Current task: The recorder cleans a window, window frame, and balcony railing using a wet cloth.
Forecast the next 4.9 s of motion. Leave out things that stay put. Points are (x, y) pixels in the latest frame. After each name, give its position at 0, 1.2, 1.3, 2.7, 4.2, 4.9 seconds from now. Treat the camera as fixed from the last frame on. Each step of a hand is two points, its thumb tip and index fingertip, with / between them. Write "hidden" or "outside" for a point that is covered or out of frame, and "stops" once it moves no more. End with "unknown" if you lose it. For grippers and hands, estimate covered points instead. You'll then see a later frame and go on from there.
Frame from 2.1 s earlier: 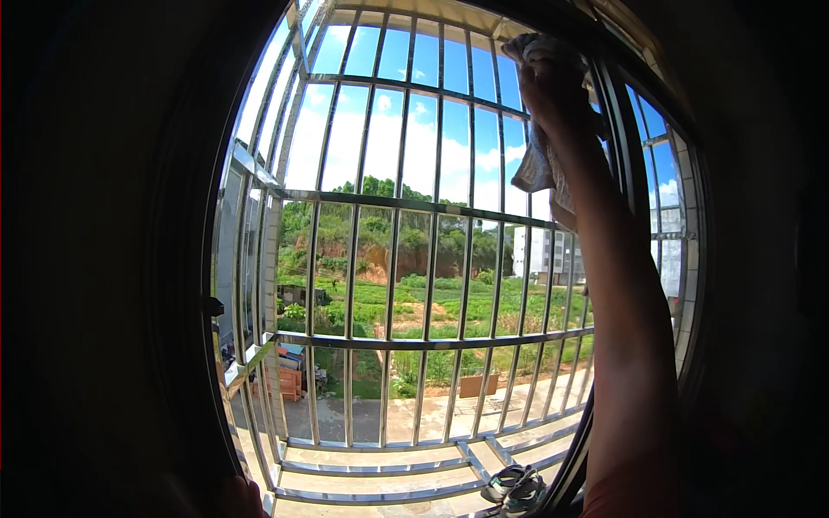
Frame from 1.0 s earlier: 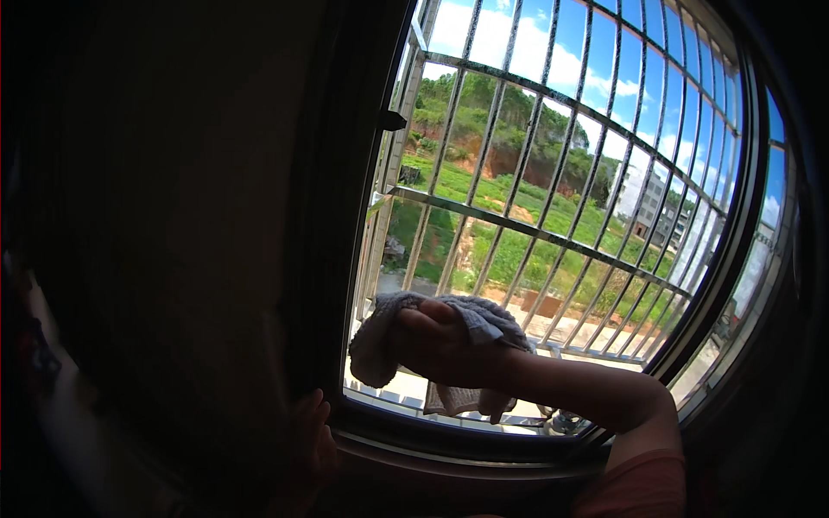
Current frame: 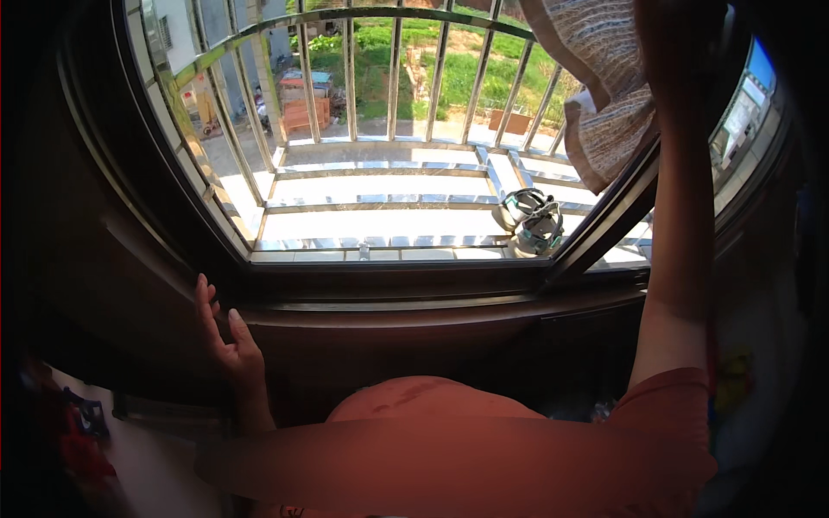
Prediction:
white striped cleaning cloth: (602, 84) (410, 288) (423, 286) (301, 295) (321, 298) (330, 303)
dark-framed sliding glass window sash: (395, 136) (395, 136) (395, 136) (395, 136) (360, 184) (365, 191)
left hand: (229, 321)/(204, 288) (244, 309)/(214, 281) (246, 306)/(215, 279) (251, 377)/(223, 339) (260, 299)/(217, 262) (257, 306)/(214, 264)
right hand: outside (407, 308)/(399, 301) (422, 306)/(415, 299) (280, 306)/(280, 303) (312, 304)/(312, 300) (331, 307)/(329, 304)

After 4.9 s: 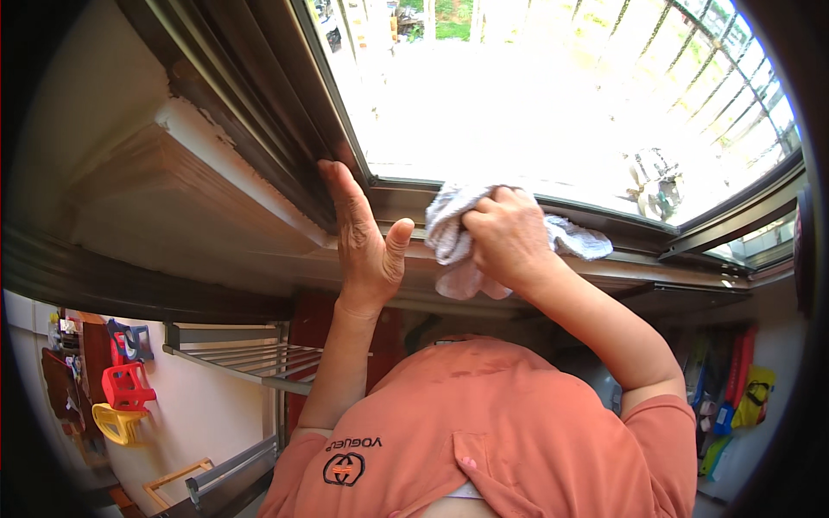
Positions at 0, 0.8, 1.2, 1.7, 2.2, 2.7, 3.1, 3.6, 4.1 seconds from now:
white striped cleaning cloth: (482, 231) (506, 258) (374, 145) (492, 30) (599, 154) (626, 215) (603, 227) (616, 225) (603, 223)
dark-framed sliding glass window sash: (544, 110) (554, 79) stops
left hand: (414, 228)/(339, 164) (506, 303)/(469, 231) (391, 176)/(396, 129) (503, 86)/(539, 43) (583, 187)/(620, 173) (652, 243)/(679, 235) (653, 256)/(668, 236) (666, 265)/(672, 245) (661, 264)/(666, 239)
right hand: (483, 235)/(481, 231) (523, 280)/(521, 216) (552, 255)/(552, 234) (595, 258)/(592, 251) (635, 268)/(658, 239) (690, 234)/(734, 238) stops

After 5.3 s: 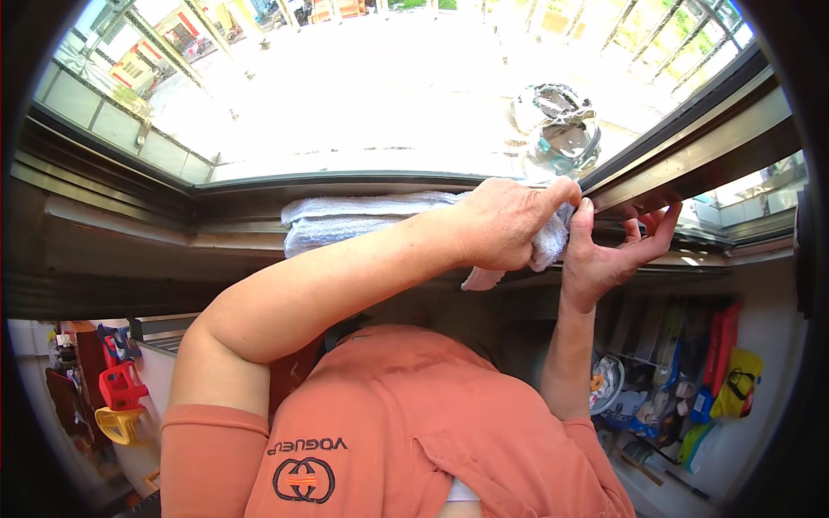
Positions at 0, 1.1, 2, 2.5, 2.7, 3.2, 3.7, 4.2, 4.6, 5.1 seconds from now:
white striped cleaning cloth: (395, 218) (407, 212) (213, 265) (249, 291) (198, 246) (241, 227) (501, 223) (231, 218) (202, 236) (223, 277)
left hand: (534, 247)/(563, 202) (545, 236)/(558, 206) (214, 284)/(177, 254) (257, 338)/(216, 292) (261, 333)/(220, 287) (279, 330)/(268, 291) (297, 325)/(293, 288) (252, 337)/(241, 307) (240, 329)/(227, 297) (257, 330)/(269, 301)
right hand: (585, 203)/(669, 199) (593, 205)/(683, 210) (541, 246)/(621, 231) (255, 301)/(262, 237) (219, 256)/(190, 223) (272, 234)/(257, 218) (505, 241)/(510, 210) (221, 239)/(207, 216) (201, 249)/(197, 210) (166, 250)/(173, 210)

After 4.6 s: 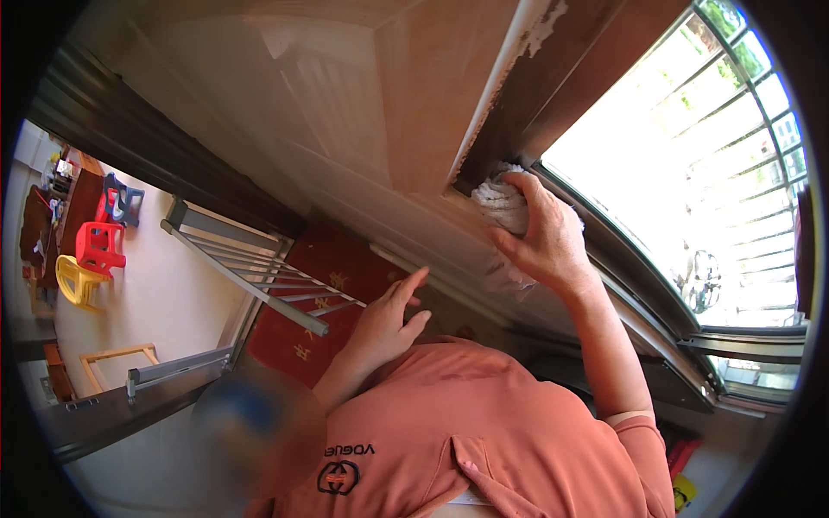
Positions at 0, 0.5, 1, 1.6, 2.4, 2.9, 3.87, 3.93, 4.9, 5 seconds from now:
white striped cleaning cloth: (505, 210) (576, 292) (477, 242) (480, 260) (558, 302) (655, 378) (497, 280) (492, 280) (521, 294) (544, 304)
left hand: (427, 315)/(423, 269) (504, 338)/(519, 311) (460, 293)/(473, 275) (451, 289)/(464, 266) (539, 336)/(550, 328) (604, 391)/(618, 389) (469, 315)/(486, 294) (466, 315)/(484, 296) (487, 321)/(506, 312) (511, 331)/(529, 322)
right hand: (495, 223)/(512, 177) (620, 258)/(629, 219) (488, 234)/(492, 191) (458, 206)/(478, 182) (572, 268)/(586, 253) (700, 371)/(706, 365) (496, 222)/(494, 199) (494, 222)/(492, 200) (546, 253)/(545, 246) (577, 275)/(575, 265)

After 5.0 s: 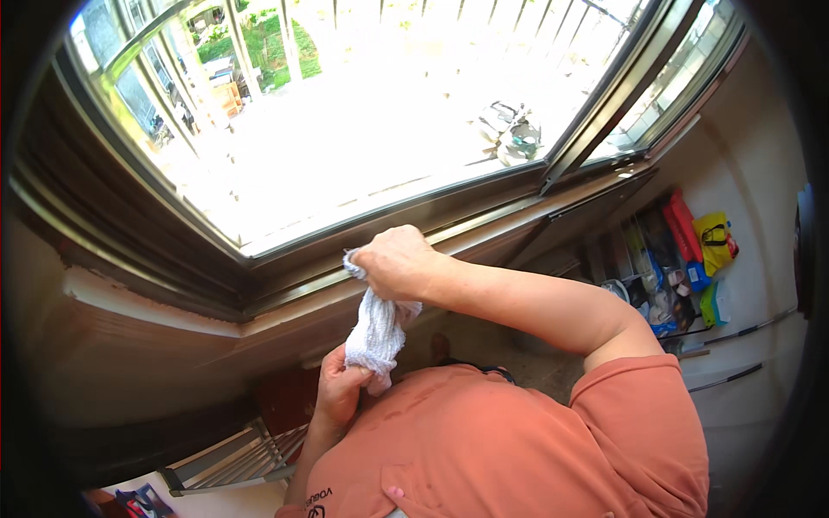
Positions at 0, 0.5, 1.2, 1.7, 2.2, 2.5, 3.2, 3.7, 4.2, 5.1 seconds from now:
white striped cleaning cloth: (376, 324) (516, 250) (522, 273) (503, 274) (483, 270) (479, 272) (493, 281) (514, 239) (490, 198) (277, 314)
dark-framed sliding glass window sash: (356, 110) (356, 110) (356, 110) (356, 110) (400, 104) (429, 98) (618, 102) (585, 116) stops
left hand: (368, 369)/(380, 346) (519, 289)/(526, 270) (511, 244)/(499, 209) (197, 209)/(114, 225) (239, 180)/(141, 181) (368, 160)/(294, 102) (544, 161)/(516, 87) (527, 273)/(508, 197) (524, 201)/(523, 189) (284, 291)/(277, 285)
right hand: (379, 275)/(373, 269) (521, 218)/(507, 207) (534, 251)/(500, 247) (524, 249)/(486, 250) (502, 257)/(469, 248) (497, 259)/(463, 251) (510, 263)/(479, 253) (536, 238)/(500, 217) (611, 173)/(610, 154) unknown

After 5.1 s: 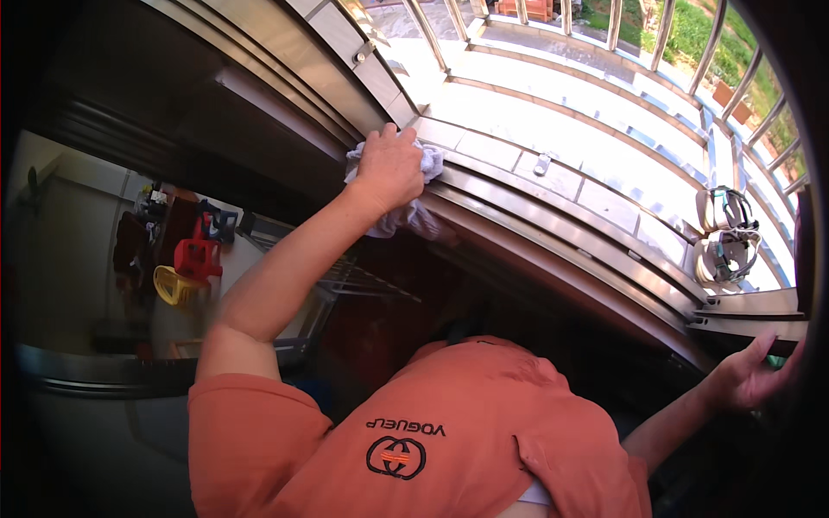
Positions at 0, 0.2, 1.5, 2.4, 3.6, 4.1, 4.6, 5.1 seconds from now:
white striped cleaning cloth: (399, 184) (416, 174) (486, 198) (444, 144) (641, 212) (588, 193) outside outside
left hand: (420, 173)/(420, 165) (413, 167)/(409, 155) (403, 252)/(413, 222) (405, 265)/(408, 237) (426, 185)/(438, 168) (432, 167)/(440, 153) (295, 174)/(254, 153) (253, 107)/(214, 87)

